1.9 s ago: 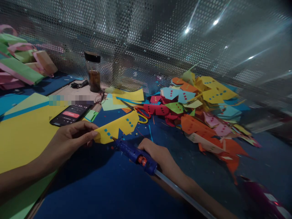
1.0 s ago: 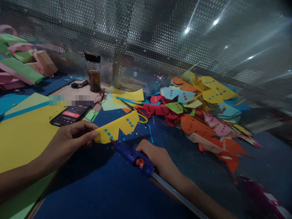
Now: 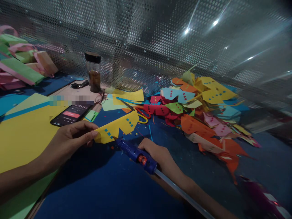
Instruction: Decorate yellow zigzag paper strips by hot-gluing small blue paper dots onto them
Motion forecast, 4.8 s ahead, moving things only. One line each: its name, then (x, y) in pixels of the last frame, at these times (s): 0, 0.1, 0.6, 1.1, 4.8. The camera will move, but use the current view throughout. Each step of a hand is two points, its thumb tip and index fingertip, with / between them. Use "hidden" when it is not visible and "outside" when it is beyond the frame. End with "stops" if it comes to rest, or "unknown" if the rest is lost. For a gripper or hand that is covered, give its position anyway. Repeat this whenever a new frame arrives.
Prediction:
yellow zigzag paper strip with blue dots: (118, 127) (118, 127) (117, 125) (114, 121) hidden
blue hot glue gun: (138, 156) (138, 156) (144, 150) (162, 134) (199, 172)
left hand: (101, 131)/(99, 132) (101, 132)/(99, 132) (100, 130)/(98, 130) (96, 128)/(94, 127) unknown
right hand: (139, 158)/(138, 157) (139, 158)/(137, 157) (135, 154)/(141, 157) (158, 149)/(156, 152) unknown

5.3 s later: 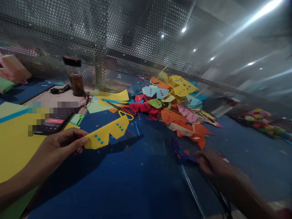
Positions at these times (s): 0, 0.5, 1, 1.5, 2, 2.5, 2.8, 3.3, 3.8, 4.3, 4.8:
yellow zigzag paper strip with blue dots: (108, 131) (109, 132) (110, 136) (107, 134) (109, 137) (112, 134) (111, 135) (112, 132) (100, 143) (92, 156) (91, 201)
left hand: (90, 138)/(88, 136) (90, 138)/(89, 138) (90, 139)/(89, 140) (89, 137)/(88, 137) (87, 134)/(88, 133) (87, 130)/(89, 124) (88, 130)/(89, 124) (92, 128)/(94, 123) (91, 130)/(94, 125) (93, 136)/(91, 132) (107, 166)/(105, 161)

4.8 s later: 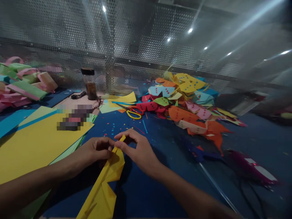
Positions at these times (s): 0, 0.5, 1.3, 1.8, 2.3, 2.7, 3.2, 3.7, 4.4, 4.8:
yellow zigzag paper strip with blue dots: (104, 181) (97, 185) (84, 194) (77, 197) (71, 198) (68, 197) (68, 196) (68, 194) (70, 194) (71, 194)
left hand: (117, 155)/(115, 151) (123, 149)/(118, 153) (118, 146)/(113, 151) (115, 148)/(113, 152) (115, 147)/(113, 151) stops
right hand: (114, 142)/(114, 139) (121, 135)/(121, 139) (117, 143)/(116, 146) (118, 148)/(115, 149) (118, 146)/(114, 147) (117, 148)/(114, 150) (118, 148)/(113, 149) (117, 149)/(113, 150) (115, 146)/(116, 148) (115, 145)/(116, 149)

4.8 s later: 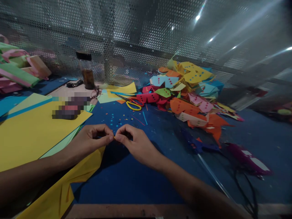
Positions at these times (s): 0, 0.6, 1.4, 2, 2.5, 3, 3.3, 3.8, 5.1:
yellow zigzag paper strip with blue dots: (69, 182) (71, 181) (71, 178) (74, 177) (76, 175) stops

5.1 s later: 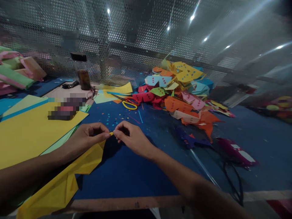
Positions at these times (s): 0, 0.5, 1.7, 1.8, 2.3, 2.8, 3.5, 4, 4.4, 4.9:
yellow zigzag paper strip with blue dots: (73, 173) (73, 173) (78, 165) (78, 165) (79, 163) (86, 162) (97, 153) (97, 141) (99, 136) (119, 115)
left hand: (111, 133)/(108, 137) (112, 133)/(108, 138) (111, 133)/(107, 135) (111, 133)/(107, 136) (111, 134)/(106, 138) (113, 133)/(109, 138) (115, 136)/(109, 138) (109, 124)/(104, 128) (108, 123)/(103, 125) (111, 131)/(109, 127)
right hand: (112, 130)/(115, 133) (112, 131)/(115, 134) (115, 125)/(118, 130) (115, 125)/(116, 128) (114, 125)/(117, 129) (119, 120)/(123, 127) (124, 114)/(127, 122) (97, 146)/(101, 137) (79, 168)/(85, 160) (105, 137)/(105, 137)

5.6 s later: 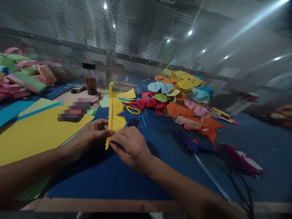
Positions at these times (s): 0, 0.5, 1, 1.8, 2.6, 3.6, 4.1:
yellow zigzag paper strip with blue dots: (114, 116) (112, 113) (106, 109) (100, 104) (88, 107) (89, 107) (91, 107)
right hand: (110, 141)/(110, 143) (114, 139)/(112, 139) (112, 139)/(112, 138) (114, 135)/(114, 136) (115, 134)/(117, 135) (115, 132)/(117, 130) (115, 133)/(115, 132)

